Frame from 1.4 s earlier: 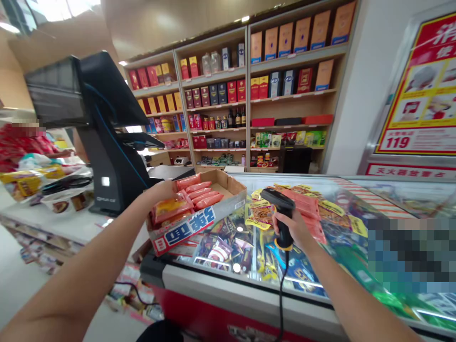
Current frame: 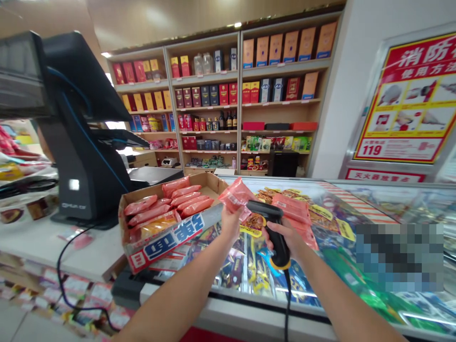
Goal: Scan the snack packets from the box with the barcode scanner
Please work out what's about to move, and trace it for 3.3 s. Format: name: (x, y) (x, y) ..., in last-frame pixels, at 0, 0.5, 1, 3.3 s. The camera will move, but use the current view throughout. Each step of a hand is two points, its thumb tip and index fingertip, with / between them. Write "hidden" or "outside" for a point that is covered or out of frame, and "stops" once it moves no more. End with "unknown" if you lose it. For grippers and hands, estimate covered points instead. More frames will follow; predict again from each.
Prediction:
pink snack packet: (237, 197) (232, 200) (231, 200) (289, 202)
left hand: (245, 206)/(238, 202) (240, 206)/(235, 204) (239, 206)/(234, 204) (162, 209)/(162, 202)

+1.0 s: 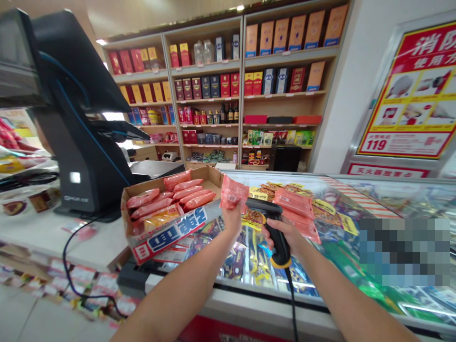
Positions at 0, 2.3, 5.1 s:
black and yellow barcode scanner: (272, 223) (277, 215) (284, 211)
pink snack packet: (234, 194) (293, 196) (293, 196)
pink snack packet: hidden (167, 202) (262, 209)
left hand: (241, 199)/(236, 198) (164, 203)/(164, 196) unknown
right hand: (265, 220)/(265, 224) (268, 215)/(268, 218) (276, 211)/(277, 219)

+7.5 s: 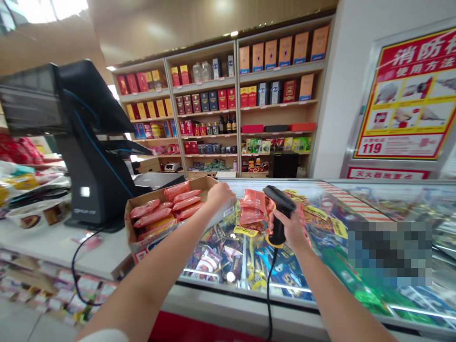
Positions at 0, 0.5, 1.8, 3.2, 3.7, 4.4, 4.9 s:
black and yellow barcode scanner: (280, 211) (276, 213) (266, 222) (285, 209) (280, 211) (276, 214) (272, 218)
pink snack packet: (187, 196) hidden (231, 214) (259, 197) (259, 197) (259, 197) hidden
pink snack packet: (177, 190) (177, 190) (177, 190) (177, 190) (188, 188) (203, 186) (230, 213)
right hand: (272, 210)/(272, 216) (267, 213)/(269, 222) (259, 231)/(261, 229) (277, 207)/(278, 215) (272, 210)/(273, 218) (268, 214)/(270, 221) (265, 225)/(269, 226)

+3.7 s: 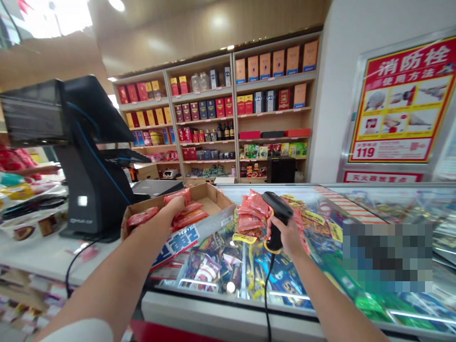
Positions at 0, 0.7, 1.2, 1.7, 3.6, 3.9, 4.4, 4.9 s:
black and yellow barcode scanner: (277, 217) (274, 219) (270, 224) (268, 227) (274, 217) (274, 217) (265, 227) (264, 229)
pink snack packet: (186, 196) (202, 193) (227, 220) (225, 218) (255, 200) stops
pink snack packet: (191, 207) (191, 207) (191, 207) (191, 207) hidden (192, 191) (227, 203) (230, 205)
right hand: (270, 216)/(271, 224) (266, 220)/(268, 227) (263, 231)/(267, 232) (261, 234)/(264, 236) (266, 220)/(269, 228) (265, 221)/(268, 228) (258, 235)/(262, 237) (256, 236)/(261, 240)

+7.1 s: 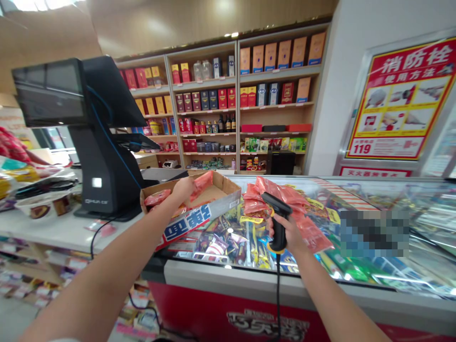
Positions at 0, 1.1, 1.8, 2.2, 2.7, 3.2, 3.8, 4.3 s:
black and yellow barcode scanner: (279, 217) (272, 222) (319, 221) (345, 236) (272, 220) (265, 216) stops
pink snack packet: (202, 182) (231, 194) (266, 206) (274, 191) (269, 190) stops
pink snack packet: hidden (158, 197) (158, 197) (158, 197) (158, 197) (163, 197) (191, 183) (236, 210)
left hand: (196, 184)/(195, 187) (224, 197)/(225, 205) (257, 203)/(253, 210) (269, 194)/(271, 199) (200, 188)/(199, 188) (177, 205)/(174, 202) (181, 178)/(182, 179) (229, 204)/(227, 209)
right hand: (273, 215)/(271, 215) (264, 221)/(267, 227) (311, 220)/(309, 226) (335, 233)/(331, 237) (265, 219)/(264, 220) (258, 214)/(258, 216) stops

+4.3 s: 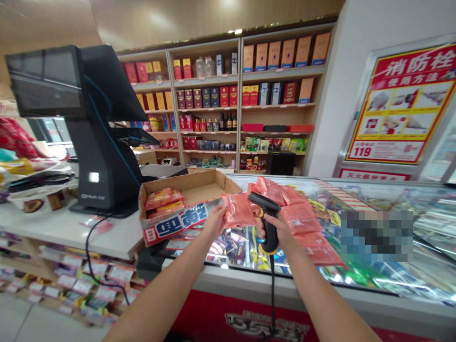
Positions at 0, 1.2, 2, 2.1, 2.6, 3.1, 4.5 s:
black and yellow barcode scanner: (269, 216) (264, 221) (303, 227) (292, 222) (261, 212) (266, 212) (262, 219)
pink snack packet: (238, 210) (229, 210) (276, 237) (272, 245) stops
pink snack packet: (160, 197) (160, 197) (160, 197) (160, 197) (171, 186) (183, 175) (224, 212)
left hand: (230, 203)/(227, 208) (221, 207)/(220, 210) (253, 223)/(253, 216) (241, 216)/(241, 212) unknown
right hand: (264, 215)/(260, 215) (257, 219)/(257, 222) (291, 222)/(294, 231) (281, 220)/(285, 229) (253, 210)/(255, 217) (259, 211)/(260, 218) (255, 218)/(258, 222)

